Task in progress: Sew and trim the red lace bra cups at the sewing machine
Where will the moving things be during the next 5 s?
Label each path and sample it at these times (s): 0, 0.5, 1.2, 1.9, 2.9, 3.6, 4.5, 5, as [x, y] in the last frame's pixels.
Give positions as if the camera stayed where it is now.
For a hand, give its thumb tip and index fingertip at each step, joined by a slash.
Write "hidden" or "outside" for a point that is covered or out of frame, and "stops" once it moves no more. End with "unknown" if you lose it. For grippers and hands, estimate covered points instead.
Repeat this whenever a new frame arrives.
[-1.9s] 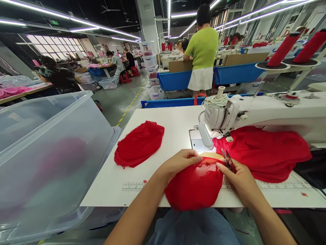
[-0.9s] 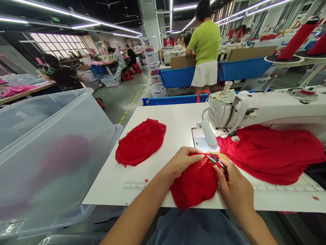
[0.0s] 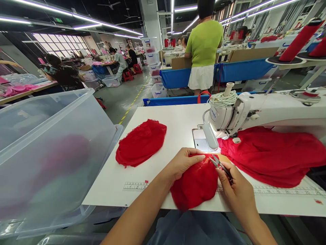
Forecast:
red lace bra cup piece: [196, 184] [195, 184] [195, 184] [195, 184] [198, 194] [195, 189] [196, 187] [195, 186]
thread snips: [220, 165] [218, 165] [219, 166] [218, 166] [235, 169] [232, 170] [222, 166] [219, 166]
left hand: [211, 157]/[209, 157] [211, 158]/[209, 158] [210, 157]/[209, 159] [211, 159]/[211, 165] [214, 174]/[211, 172] [203, 162]/[203, 164] [215, 162]/[211, 163] [211, 159]/[209, 159]
right hand: [218, 169]/[216, 165] [217, 170]/[217, 164] [216, 170]/[215, 165] [216, 172]/[214, 166] [224, 166]/[219, 172] [217, 169]/[213, 168] [216, 161]/[214, 159] [218, 169]/[217, 162]

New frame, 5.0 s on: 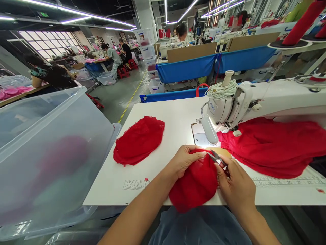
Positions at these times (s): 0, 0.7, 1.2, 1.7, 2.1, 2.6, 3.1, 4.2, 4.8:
thread snips: [219, 161] [220, 160] [218, 159] [221, 157] [222, 161] [225, 158] [242, 166] [216, 164] [217, 159]
left hand: [211, 155]/[208, 154] [212, 154]/[207, 155] [212, 154]/[208, 155] [212, 154]/[206, 155] [214, 159]/[210, 161] stops
right hand: [218, 164]/[217, 157] [218, 163]/[215, 158] [216, 162]/[214, 157] [222, 163]/[219, 156] [214, 156]/[214, 162] [217, 158]/[215, 162] [229, 161]/[229, 168] [218, 170]/[214, 163] [220, 163]/[214, 159]

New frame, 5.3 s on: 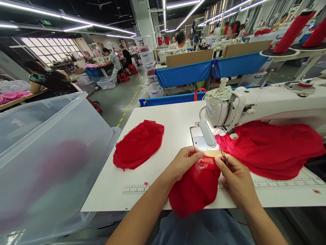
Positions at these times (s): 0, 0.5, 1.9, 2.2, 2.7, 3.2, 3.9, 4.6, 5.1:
thread snips: [224, 159] [223, 156] [216, 163] [216, 162] [214, 159] [217, 159] [220, 161] [239, 168] [226, 161]
left hand: [210, 154]/[205, 159] [213, 161]/[208, 159] [210, 156]/[207, 156] [211, 156]/[207, 157] [210, 157]/[206, 158] [211, 155]/[205, 158] [213, 158]/[207, 162] [210, 157]/[208, 161] [208, 161]/[209, 163]
right hand: [215, 159]/[215, 165] [215, 156]/[214, 162] [215, 166]/[214, 161] [213, 165]/[212, 160] [217, 162]/[217, 169] [216, 164]/[215, 158] [221, 164]/[217, 159] [226, 166]/[224, 162] [218, 162]/[218, 168]

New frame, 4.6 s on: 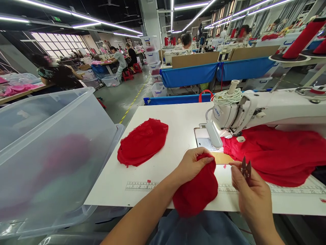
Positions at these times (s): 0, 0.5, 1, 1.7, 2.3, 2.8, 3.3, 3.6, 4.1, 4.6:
red lace bra cup piece: [197, 186] [199, 188] [207, 188] [202, 189] [205, 193] [204, 194] [203, 194] [203, 194] [203, 193] [208, 196]
thread snips: [246, 170] [233, 163] [234, 174] [224, 188] [248, 179] [238, 171] [226, 167] [234, 166] [224, 167] [234, 168]
left hand: [216, 158]/[214, 161] [213, 162]/[214, 164] [209, 167]/[212, 171] [204, 164]/[214, 151] [223, 167]/[222, 168] [226, 163]/[220, 171] [223, 164]/[219, 172] [224, 163]/[217, 172] [220, 164]/[216, 172] [230, 171]/[230, 176]
right hand: [232, 168]/[229, 164] [225, 163]/[224, 170] [224, 168]/[219, 174] [214, 176]/[208, 178] [232, 171]/[228, 174] [237, 174]/[232, 163] [226, 171]/[222, 160] [232, 171]/[226, 162] [225, 171]/[221, 162] unknown

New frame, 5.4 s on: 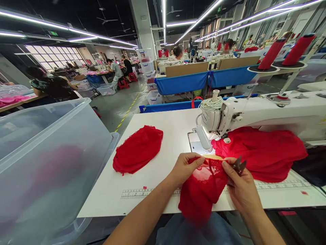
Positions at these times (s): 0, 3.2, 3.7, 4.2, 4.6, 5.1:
red lace bra cup piece: [202, 189] [200, 169] [198, 192] [197, 188] stops
thread snips: [239, 167] hidden [220, 161] [222, 157] [219, 159] [220, 163]
left hand: [208, 158]/[205, 165] [207, 178]/[202, 170] [213, 173]/[204, 171] [209, 166]/[206, 167] [211, 167]/[207, 165] [209, 165]/[210, 159]

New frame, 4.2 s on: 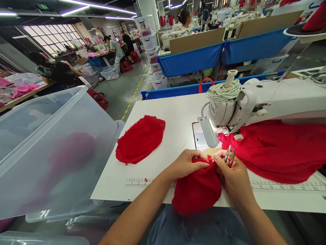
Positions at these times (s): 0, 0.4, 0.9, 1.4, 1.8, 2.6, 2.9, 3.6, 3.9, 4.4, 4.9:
red lace bra cup piece: [198, 189] [198, 190] [196, 191] [196, 191] [196, 190] [202, 186] [204, 180] [205, 185] [205, 186] [203, 186] [202, 188]
thread snips: [229, 157] [225, 159] [227, 164] [225, 174] [220, 162] [226, 167] [230, 166] [229, 160] [229, 165] [227, 164] [226, 156]
left hand: [212, 166]/[209, 166] [215, 171]/[211, 166] [213, 169]/[214, 159] [216, 174]/[216, 166] [213, 172]/[214, 164] [208, 160]/[207, 148] [202, 156]/[195, 164] [203, 154]/[197, 153] [205, 156]/[203, 155] [203, 152]/[200, 155] [207, 158]/[202, 157]
right hand: [213, 155]/[215, 160] [212, 155]/[213, 160] [223, 168]/[219, 160] [214, 170]/[212, 170] [220, 165]/[218, 165] [212, 165]/[210, 167] [218, 165]/[215, 169] [218, 160]/[215, 155] [219, 163]/[215, 158] [217, 162]/[215, 158] [217, 156]/[215, 160]

